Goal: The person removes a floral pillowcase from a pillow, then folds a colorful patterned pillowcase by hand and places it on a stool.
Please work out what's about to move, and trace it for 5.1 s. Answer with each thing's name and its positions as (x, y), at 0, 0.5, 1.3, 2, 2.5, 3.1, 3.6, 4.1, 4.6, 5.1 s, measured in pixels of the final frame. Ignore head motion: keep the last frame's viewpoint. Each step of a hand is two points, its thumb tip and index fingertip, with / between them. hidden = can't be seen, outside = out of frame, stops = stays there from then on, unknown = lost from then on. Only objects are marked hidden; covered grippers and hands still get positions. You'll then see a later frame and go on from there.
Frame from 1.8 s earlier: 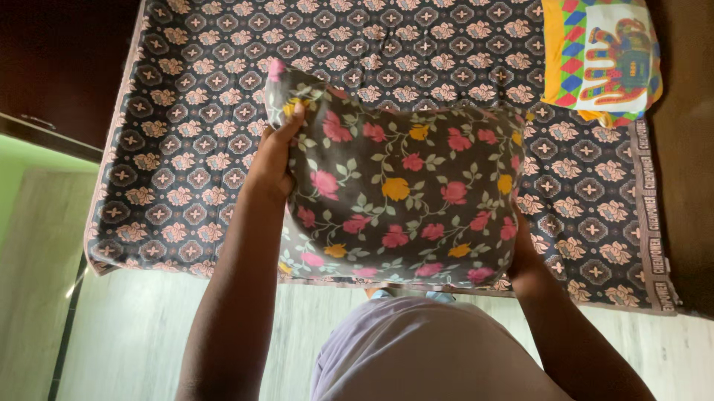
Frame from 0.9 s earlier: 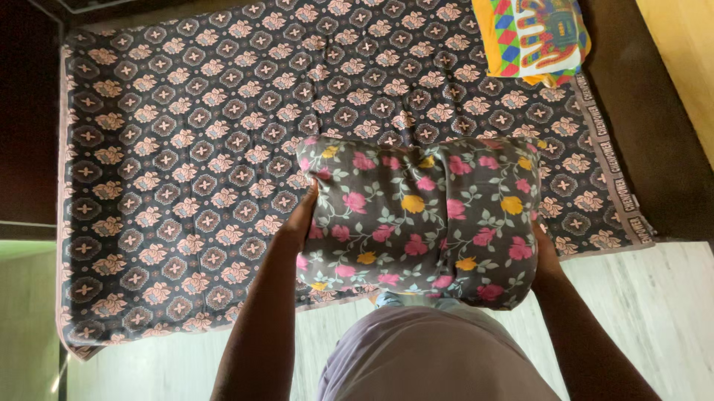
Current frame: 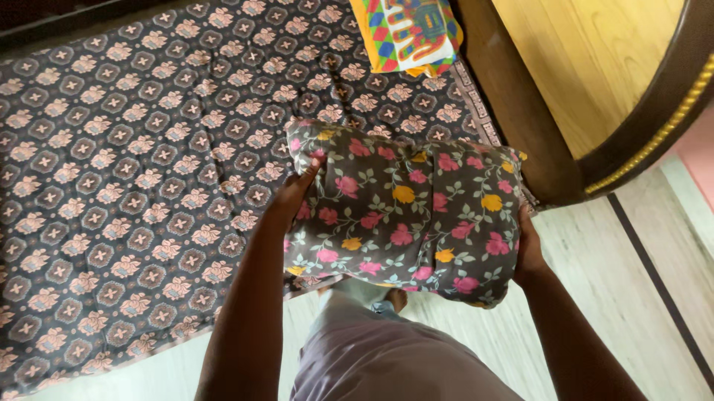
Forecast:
gray floral pillow: (404, 214) (440, 196) (465, 161) (481, 153) (475, 148) stops
left hand: (315, 164)/(308, 180) (382, 127)/(373, 148) (455, 62)/(447, 71) (478, 61)/(466, 68) (482, 60)/(469, 65) (500, 98)/(501, 75) (500, 95)/(497, 74) (460, 114)/(454, 97) (388, 155)/(377, 139) (336, 180)/(318, 166)
right hand: (526, 203)/(485, 197) (559, 203)/(523, 202) (538, 192)/(520, 193) (535, 186)/(519, 186) (527, 175)/(514, 178) (486, 155)/(525, 138) (490, 156)/(527, 138) (474, 145)/(504, 127) (421, 169)/(436, 146) (376, 185)/(379, 158)

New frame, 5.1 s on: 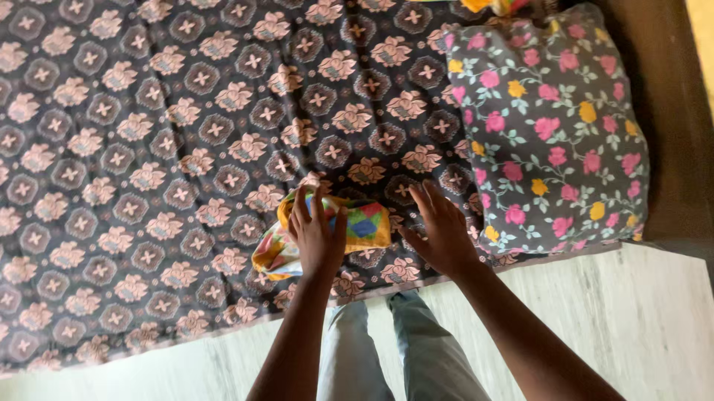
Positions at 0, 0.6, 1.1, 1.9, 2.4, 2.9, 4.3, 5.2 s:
colorful elephant-print pillowcase: (329, 232) (340, 241) (309, 236) (282, 266) (347, 242) (324, 235) (217, 307) (206, 261)
left hand: (342, 211)/(317, 185) (297, 256)/(286, 240) (207, 313)/(206, 282) outside (181, 363)/(174, 342) outside/(107, 363) outside outside
right hand: (403, 230)/(415, 186) (316, 293)/(322, 250) (252, 301)/(248, 286) outside outside (390, 345)/(400, 308) (234, 390)/(265, 312) (257, 313)/(279, 265)

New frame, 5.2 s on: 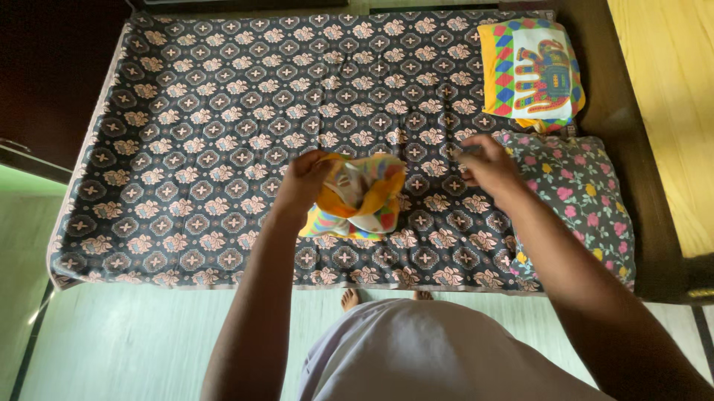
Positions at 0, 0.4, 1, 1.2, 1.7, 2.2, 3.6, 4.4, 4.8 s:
colorful elephant-print pillowcase: (355, 198) (361, 215) (368, 223) (379, 208) (439, 163) (393, 152) (355, 70) (350, 164) (353, 194)
left hand: (329, 162)/(336, 159) (363, 146)/(364, 147) (381, 163)/(384, 146) (383, 178)/(371, 145) (351, 212)/(346, 207) (275, 148)/(277, 145) (218, 50)/(222, 55) (259, 200)/(261, 199) (252, 222)/(258, 224)
right hand: (457, 158)/(464, 149) (372, 210)/(380, 145) (377, 194)/(372, 151) (388, 170)/(376, 147) (484, 65)/(483, 61) (545, 71)/(537, 81) (497, 88)/(493, 88) (432, 211)/(424, 191) (444, 239)/(445, 234)

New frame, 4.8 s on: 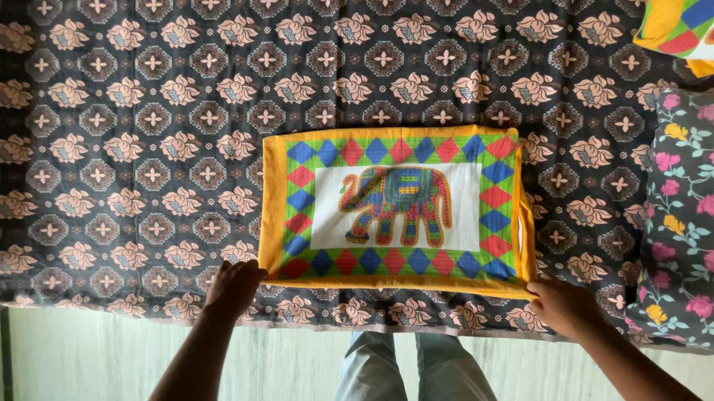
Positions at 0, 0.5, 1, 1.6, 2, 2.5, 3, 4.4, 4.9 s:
colorful elephant-print pillowcase: (396, 209) (395, 176) (396, 164) (397, 159) (397, 159) (397, 166) (419, 168) (434, 169) (431, 166)
left hand: (256, 279)/(264, 278) (251, 193)/(252, 190) (265, 123)/(264, 120) (383, 171)/(374, 143) (289, 168)/(266, 152) (291, 173)/(265, 173) (355, 186)/(353, 176) (376, 198)/(368, 170) (350, 172)/(333, 161)
right hand: (532, 303)/(533, 290) (551, 200)/(551, 195) (529, 133)/(533, 129) (424, 174)/(424, 143) (476, 172)/(493, 140) (393, 179)/(400, 151) (352, 170)/(358, 166) (365, 172)/(366, 144) (369, 178)/(384, 152)

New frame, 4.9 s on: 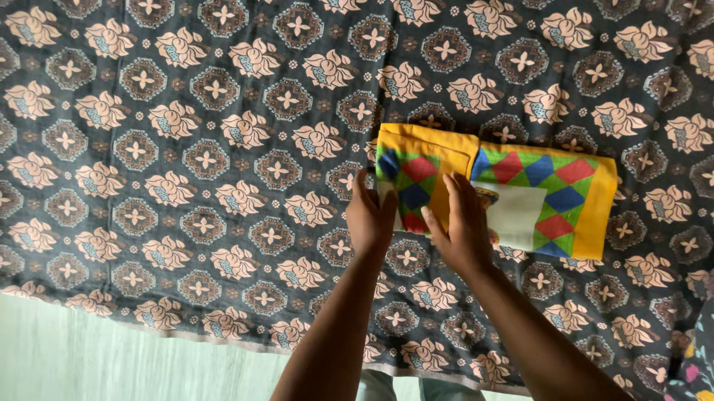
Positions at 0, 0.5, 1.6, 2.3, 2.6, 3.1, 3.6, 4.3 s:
colorful elephant-print pillowcase: (494, 192) (516, 201) (503, 204) (446, 201) (446, 204) (447, 201) (462, 194) (477, 205)
left hand: (393, 191)/(369, 169) (441, 213)/(433, 196) (432, 209)/(426, 194) (434, 240)/(416, 216) (417, 215)/(386, 197) (426, 213)/(408, 177) (461, 220)/(437, 199) (510, 179)/(478, 135)
right hand: (423, 209)/(449, 173) (488, 194)/(493, 183) (461, 210)/(479, 181) (423, 204)/(427, 194) (439, 199)/(456, 176) (427, 219)/(436, 174) (475, 214)/(465, 196) (516, 219)/(531, 215)

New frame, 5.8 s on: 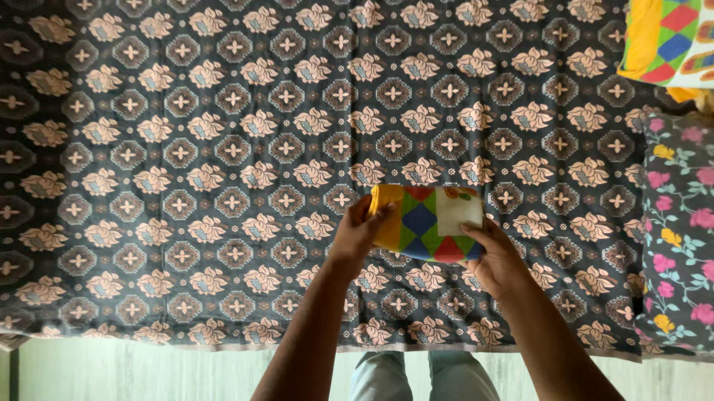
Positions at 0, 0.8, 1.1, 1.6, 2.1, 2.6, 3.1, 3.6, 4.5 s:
colorful elephant-print pillowcase: (426, 224) (354, 241) (354, 264) (300, 365) outside outside outside outside outside
left hand: (391, 204)/(394, 202) (257, 249)/(261, 210) (250, 298)/(243, 247) outside/(181, 374) outside outside outside outside outside
right hand: (466, 227)/(460, 214) (446, 248)/(441, 206) (454, 251)/(440, 209) (417, 319)/(389, 272) outside outside outside outside outside

